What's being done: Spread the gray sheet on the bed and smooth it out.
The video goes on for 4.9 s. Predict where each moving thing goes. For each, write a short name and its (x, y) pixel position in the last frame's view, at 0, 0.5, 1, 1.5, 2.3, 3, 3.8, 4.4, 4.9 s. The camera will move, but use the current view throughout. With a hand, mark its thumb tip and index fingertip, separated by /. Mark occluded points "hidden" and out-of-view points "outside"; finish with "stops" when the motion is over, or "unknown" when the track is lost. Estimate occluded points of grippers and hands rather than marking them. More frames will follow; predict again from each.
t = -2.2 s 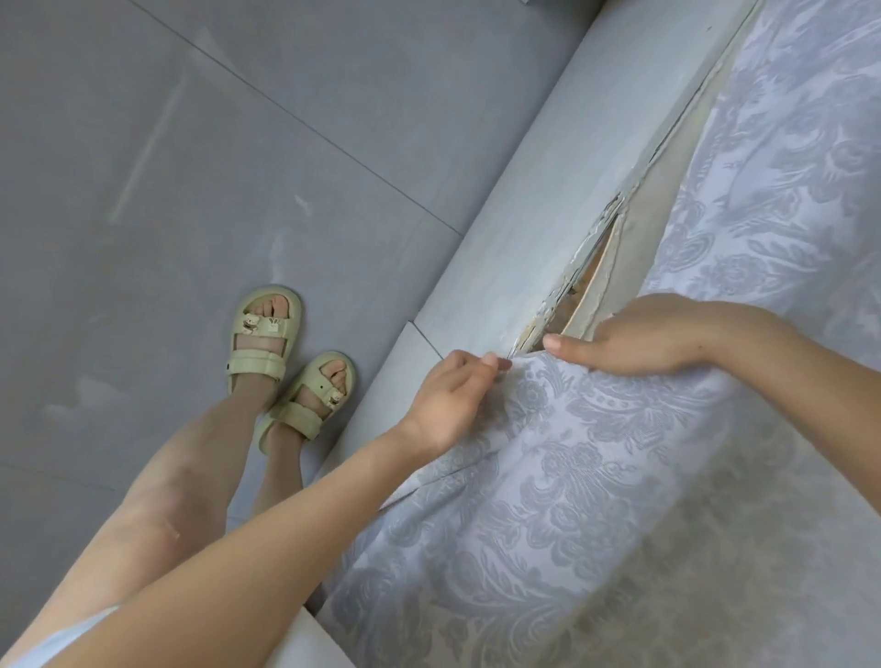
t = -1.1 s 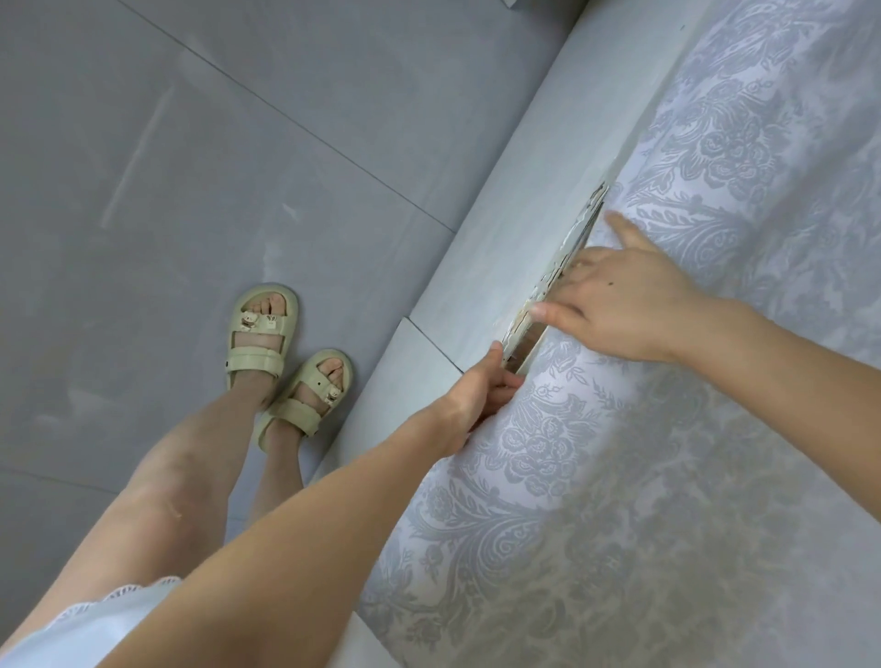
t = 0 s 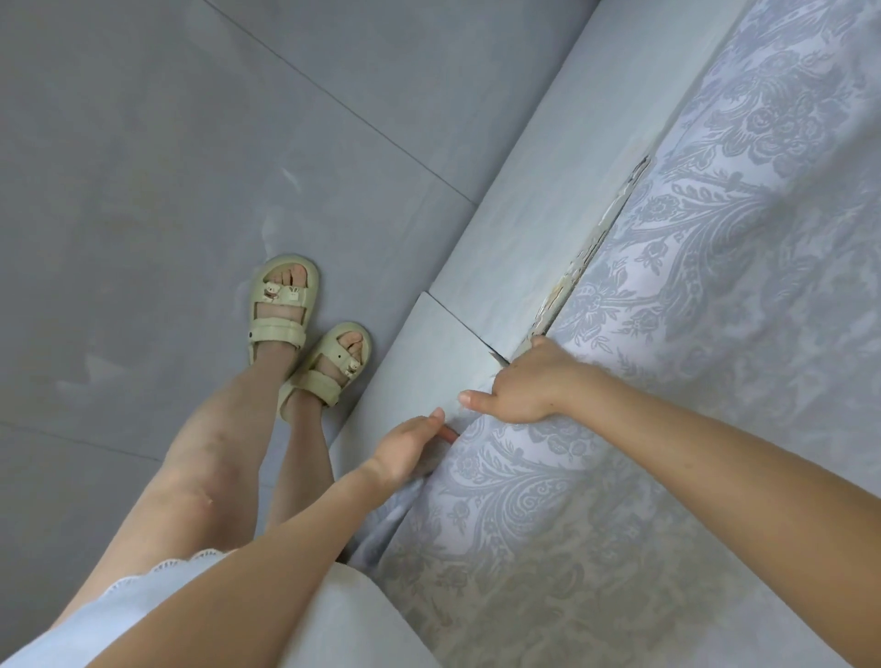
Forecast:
gray floral bed sheet: (702, 386) (673, 415) (670, 459) (632, 534) outside (510, 645) outside outside outside
left hand: (449, 409)/(464, 446) (478, 443)/(510, 483) (426, 477)/(459, 512) (347, 515)/(370, 557) (369, 610)/(403, 614) (358, 607)/(384, 625) outside outside outside
right hand: (461, 395)/(508, 403) (453, 382)/(492, 425) (424, 414)/(486, 438) (388, 480)/(444, 478) (343, 571)/(394, 617) (312, 633)/(383, 627) outside outside outside/(303, 664)

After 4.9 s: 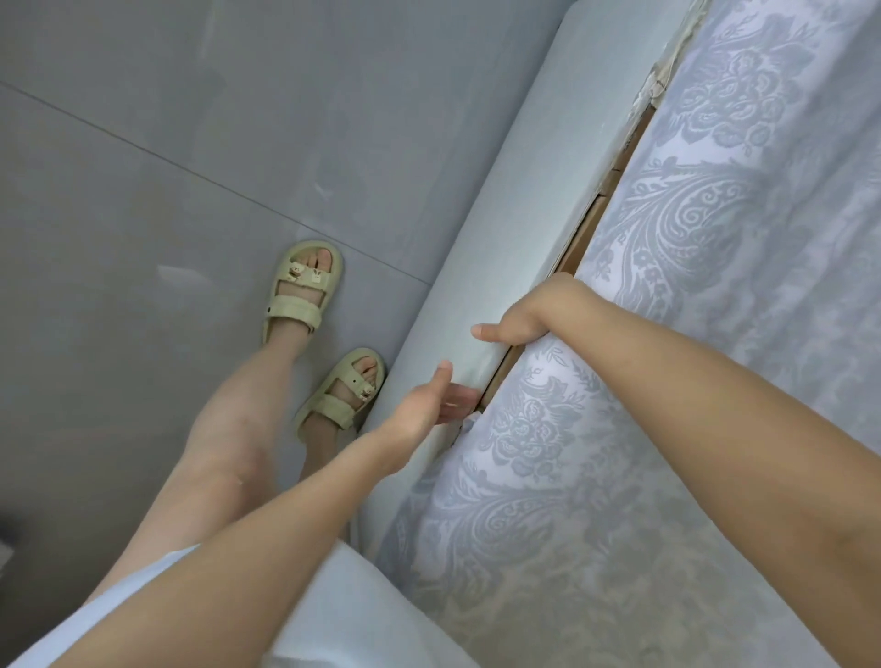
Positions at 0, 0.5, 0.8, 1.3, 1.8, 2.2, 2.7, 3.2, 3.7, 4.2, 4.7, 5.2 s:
gray floral bed sheet: (702, 317) (676, 417) (651, 418) (626, 457) (708, 558) (791, 589) outside outside outside outside (830, 619) (851, 607)
left hand: (444, 358)/(484, 397) (432, 406)/(467, 459) (398, 477)/(433, 504) (415, 501)/(436, 532) (432, 516)/(431, 491) (440, 549)/(418, 541) outside outside outside outside/(661, 656) outside/(674, 641) (674, 661)/(700, 633)
right hand: (470, 329)/(513, 323) (418, 417)/(485, 443) (393, 444)/(458, 451) (395, 487)/(441, 472) (452, 545)/(504, 492) (460, 646)/(505, 596) outside outside outside outside outside outside/(609, 662)

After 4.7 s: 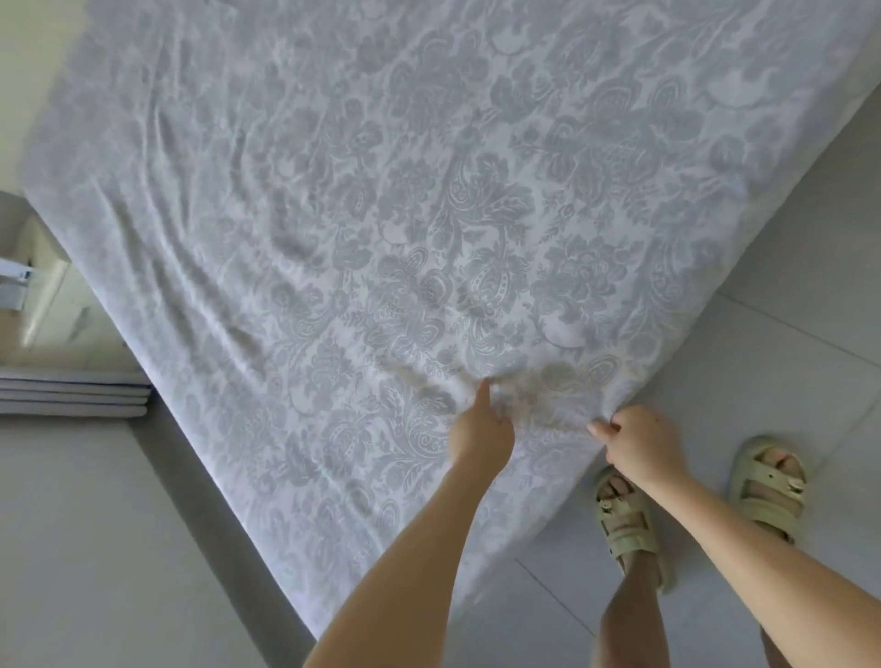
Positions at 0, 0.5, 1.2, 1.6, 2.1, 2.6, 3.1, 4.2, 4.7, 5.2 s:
gray floral bed sheet: (399, 248) (391, 220) (459, 181) (506, 104) (551, 25) outside outside outside outside outside
left hand: (498, 414)/(486, 371) (503, 377)/(493, 334) (573, 297)/(567, 257) (641, 220)/(635, 188) (678, 162)/(668, 126) (698, 44)/(692, 13) outside outside outside outside
right hand: (595, 420)/(616, 451) (582, 412)/(613, 416) (681, 256)/(683, 294) (760, 240)/(790, 271) (814, 89)/(806, 127) outside outside outside outside outside

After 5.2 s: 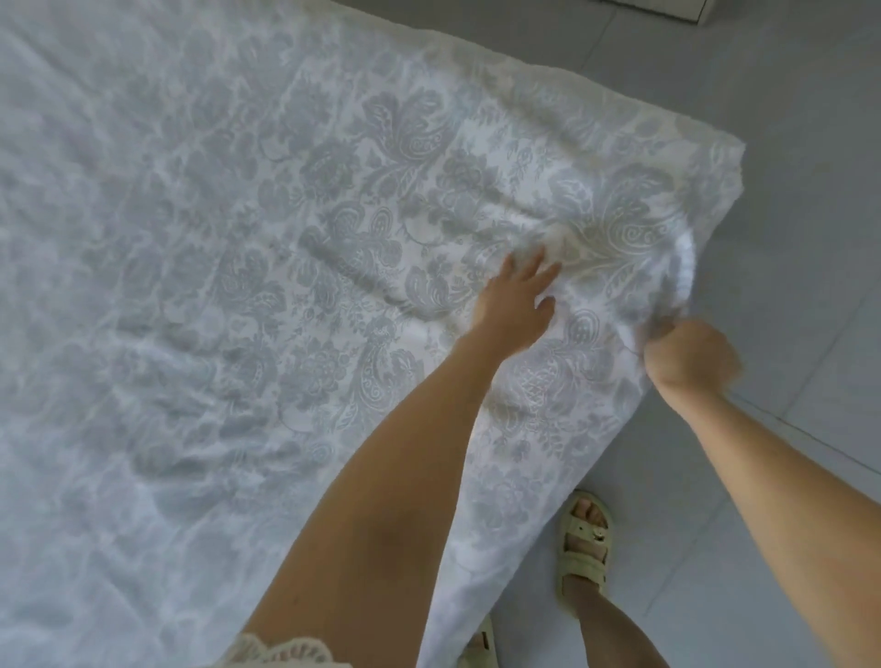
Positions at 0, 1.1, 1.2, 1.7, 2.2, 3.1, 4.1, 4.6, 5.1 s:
gray floral bed sheet: (289, 303) outside outside outside outside outside outside outside outside
left hand: (549, 294)/(554, 256) outside outside outside outside outside outside outside outside
right hand: (672, 321)/(677, 343) outside outside outside outside outside outside outside outside

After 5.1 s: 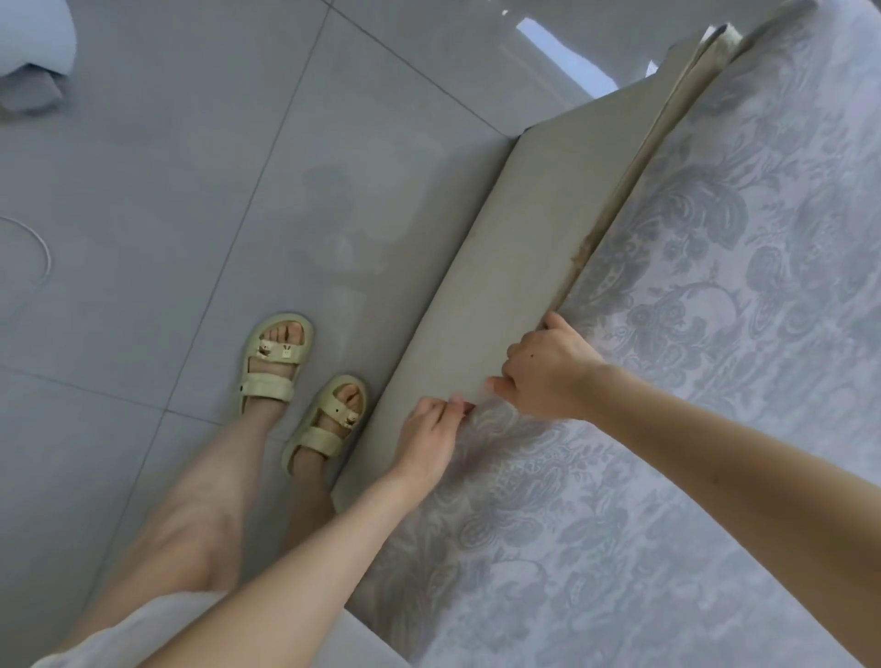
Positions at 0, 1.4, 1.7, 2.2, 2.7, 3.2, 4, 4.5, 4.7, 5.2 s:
gray floral bed sheet: (702, 372) (632, 408) (647, 472) (594, 592) (577, 583) (530, 611) (499, 653) outside outside outside
left hand: (452, 392)/(473, 409) (414, 484)/(445, 498) (380, 545)/(396, 560) (361, 594)/(392, 603) (392, 593)/(422, 588) (318, 662)/(354, 660) outside outside outside outside
right hand: (479, 371)/(529, 383) (439, 452)/(484, 426) (417, 528)/(457, 520) (370, 563)/(423, 551) (375, 566)/(421, 526) (330, 631)/(379, 615) outside outside outside outside

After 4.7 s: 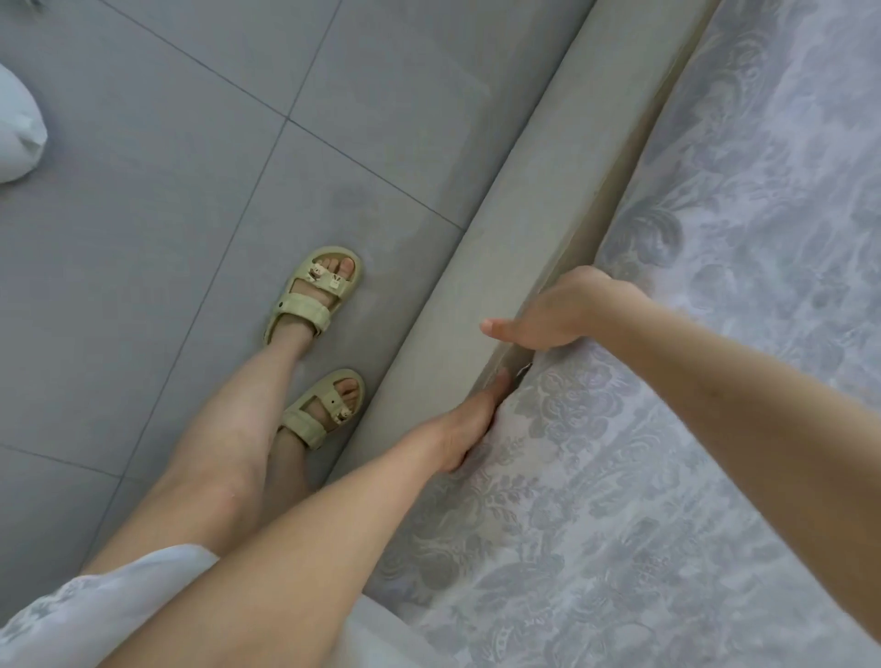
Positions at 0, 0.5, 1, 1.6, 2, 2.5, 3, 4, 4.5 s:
gray floral bed sheet: (661, 441) (630, 470) (655, 400) (531, 582) (545, 606) (513, 607) outside outside outside
left hand: (513, 357)/(539, 369) (465, 375)/(507, 400) (412, 409)/(439, 447) (368, 491)/(400, 499) (431, 531)/(462, 526) (360, 529)/(400, 546) (353, 550)/(401, 558) (294, 644)/(334, 661) (270, 659)/outside
right hand: (484, 323)/(528, 313) (456, 317)/(503, 348) (434, 372)/(490, 375) (389, 472)/(444, 475) (407, 466)/(475, 446) (380, 459)/(443, 464) (344, 552)/(408, 531) (280, 641)/(348, 629) (276, 651)/(322, 659)

